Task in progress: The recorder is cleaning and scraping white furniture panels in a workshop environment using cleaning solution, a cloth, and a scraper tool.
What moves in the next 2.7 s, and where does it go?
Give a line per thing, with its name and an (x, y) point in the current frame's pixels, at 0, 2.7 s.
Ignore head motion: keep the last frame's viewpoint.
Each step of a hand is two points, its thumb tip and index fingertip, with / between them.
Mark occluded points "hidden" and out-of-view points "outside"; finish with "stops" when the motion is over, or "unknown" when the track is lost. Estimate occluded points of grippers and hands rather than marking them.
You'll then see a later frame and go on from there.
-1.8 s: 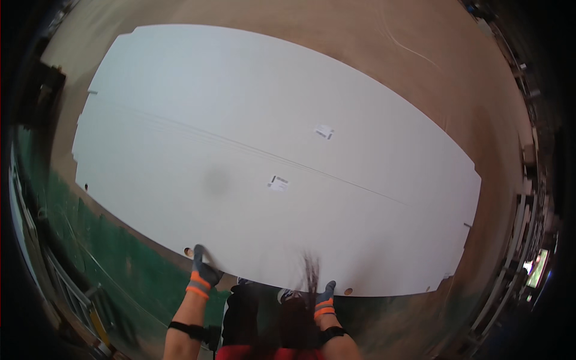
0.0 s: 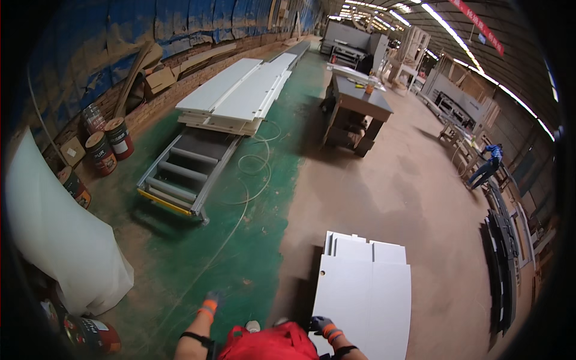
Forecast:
white door panel with hinge holes: (248, 94) (286, 68)
left hand: (225, 292)/(227, 291) (268, 110)/(270, 113)
right hand: (314, 319)/(312, 320) (317, 121)/(318, 126)

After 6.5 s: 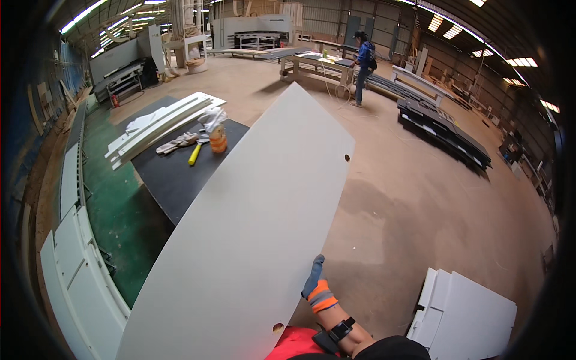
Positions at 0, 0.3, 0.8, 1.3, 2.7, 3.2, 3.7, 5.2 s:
white door panel with hinge holes: (243, 234) (252, 231) (249, 223) (243, 224) (244, 203) stops
stained beige rag: (177, 142) (177, 142) (177, 142) (177, 142) (177, 142) (178, 145) (187, 157) (285, 150)
white cloth: (212, 118) (212, 118) (212, 118) (212, 118) (212, 118) (210, 114) (271, 113) (390, 154)
left hand: outside (103, 318)/(112, 334) (112, 281)/(116, 297) (117, 262)/(118, 276) (188, 157)/(175, 148) (169, 154)/(168, 153) (180, 186)/(175, 179) (275, 149)/(265, 138)
right hand: (321, 255)/(300, 253) (328, 244)/(310, 245) (315, 216)/(302, 220) (306, 202)/(299, 211) (231, 134)/(214, 114) (215, 121)/(208, 117) (281, 109)/(274, 108) (403, 152)/(394, 154)

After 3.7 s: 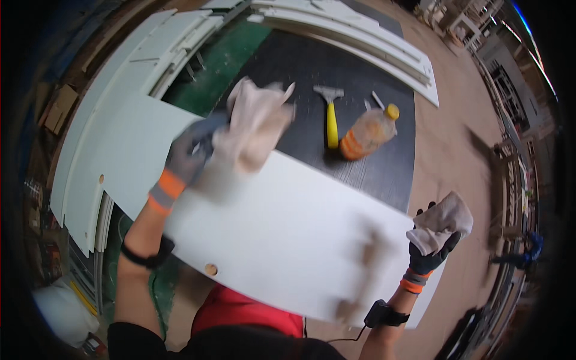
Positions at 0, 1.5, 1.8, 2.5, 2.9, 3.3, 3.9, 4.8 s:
stained beige rag: (255, 124) (373, 252) (407, 317) (400, 273) (266, 196) (182, 180) (188, 171) (188, 171)
white cloth: (441, 222) outside outside (401, 314) (395, 287) (415, 267) (423, 201) (420, 233)
plastic bottle with yellow cap: (369, 133) (369, 133) (369, 133) (369, 133) (369, 133) (369, 133) (365, 133) (417, 181)
left hand: (212, 142)/(221, 124) (389, 231)/(402, 210) (406, 316)/(413, 319) (406, 277)/(420, 265) (259, 180)/(266, 167) (182, 155)/(169, 139) (361, 149)/(346, 105) (395, 174)/(417, 179)
right hand: (450, 239)/(453, 218) outside outside (388, 318)/(406, 311) (393, 291)/(387, 291) (436, 272)/(423, 253) (421, 210)/(418, 191) (433, 237)/(421, 213)

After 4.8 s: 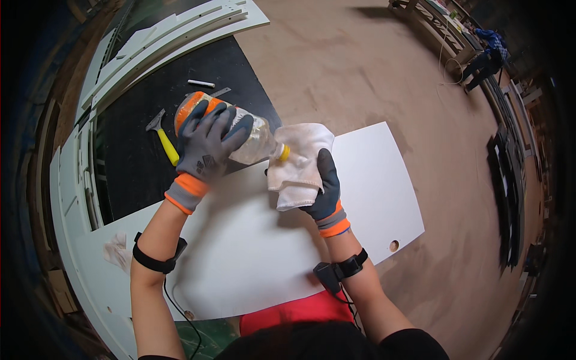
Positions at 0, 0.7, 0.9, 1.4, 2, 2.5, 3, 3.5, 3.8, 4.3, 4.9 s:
white cloth: (300, 165) (326, 154) (249, 187) (346, 133) (371, 124) (376, 154) (377, 128) (377, 127) (376, 130) (380, 144) (413, 231)
plastic bottle with yellow cap: (232, 131) (195, 122) (195, 123) (199, 121) stops
left hand: (225, 140)/(244, 123) (209, 134)/(188, 117) (202, 133)/(182, 120) (194, 201)/(166, 182) (303, 220)/(296, 190) (301, 222)/(296, 193) (302, 222)/(296, 193) (303, 223)/(294, 197) (300, 227)/(293, 197) (302, 225)/(290, 201) (302, 223)/(289, 195)
right hand: (326, 151)/(294, 141) (314, 169)/(317, 164) (255, 204)/(257, 168) (333, 145)/(348, 126) (362, 137)/(376, 119) (378, 164)/(389, 142) (376, 144)/(383, 124) (378, 143)/(384, 124) (381, 148)/(385, 127) (384, 153)/(387, 133) (413, 241)/(420, 223)

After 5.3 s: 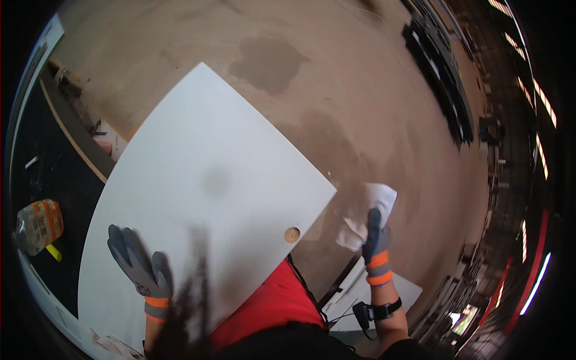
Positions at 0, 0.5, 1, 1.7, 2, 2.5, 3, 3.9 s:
white cloth: (369, 214) (308, 201) (306, 198) (213, 308) stops
yellow-handled scraper: (54, 252) (54, 252) (54, 252) (43, 228) (55, 270) (215, 257) (322, 212) (307, 190)
left hand: (153, 254)/(126, 230) (153, 250)/(131, 225) (145, 252)/(121, 233) (58, 220)/(49, 229) (80, 276)/(78, 270) (151, 288)/(117, 269) (107, 185)/(102, 169) (107, 189)/(101, 173)
right hand: (365, 212)/(363, 210) (298, 225)/(314, 197) (293, 215)/(310, 183) (221, 331)/(185, 296) (174, 327)/(142, 295) (221, 270)/(230, 221) (327, 230)/(333, 204) (323, 203)/(318, 176)

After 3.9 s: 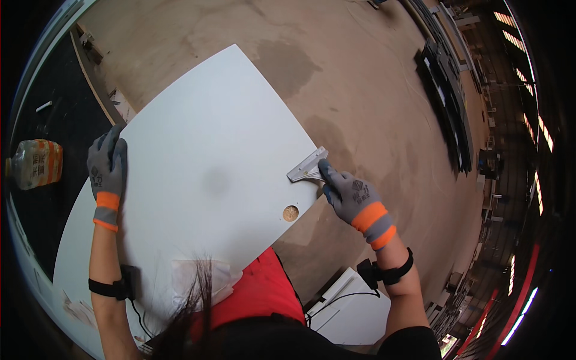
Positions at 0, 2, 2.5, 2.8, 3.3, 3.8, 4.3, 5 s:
yellow-handled scraper: (315, 171) (247, 65) (249, 60) (249, 61) (213, 84) (193, 94) (155, 125) (90, 195)
left hand: (119, 143)/(115, 127) (126, 148)/(120, 133) (126, 150)/(120, 135) (126, 150)/(121, 134) (125, 149)/(121, 134) (115, 297)/(99, 293) (116, 295)/(99, 295) (125, 295)/(100, 293)
right hand: (328, 188)/(325, 162) (268, 72)/(261, 61) (273, 64)/(255, 50) (278, 59)/(255, 53) (246, 79)/(224, 76) (228, 81)/(201, 85) (185, 106)/(179, 107) (106, 175)/(102, 174)

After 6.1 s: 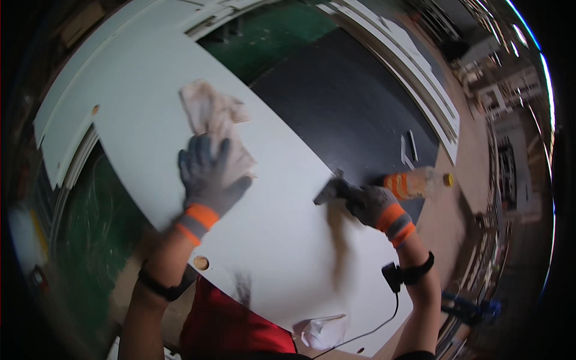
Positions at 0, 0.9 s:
stained beige rag: (218, 126) (172, 112)
yellow-handled scraper: (337, 190) (261, 105)
left hand: (240, 178)/(229, 141) (139, 161)/(150, 137)
right hand: (353, 206)/(350, 192) (276, 120)/(273, 110)

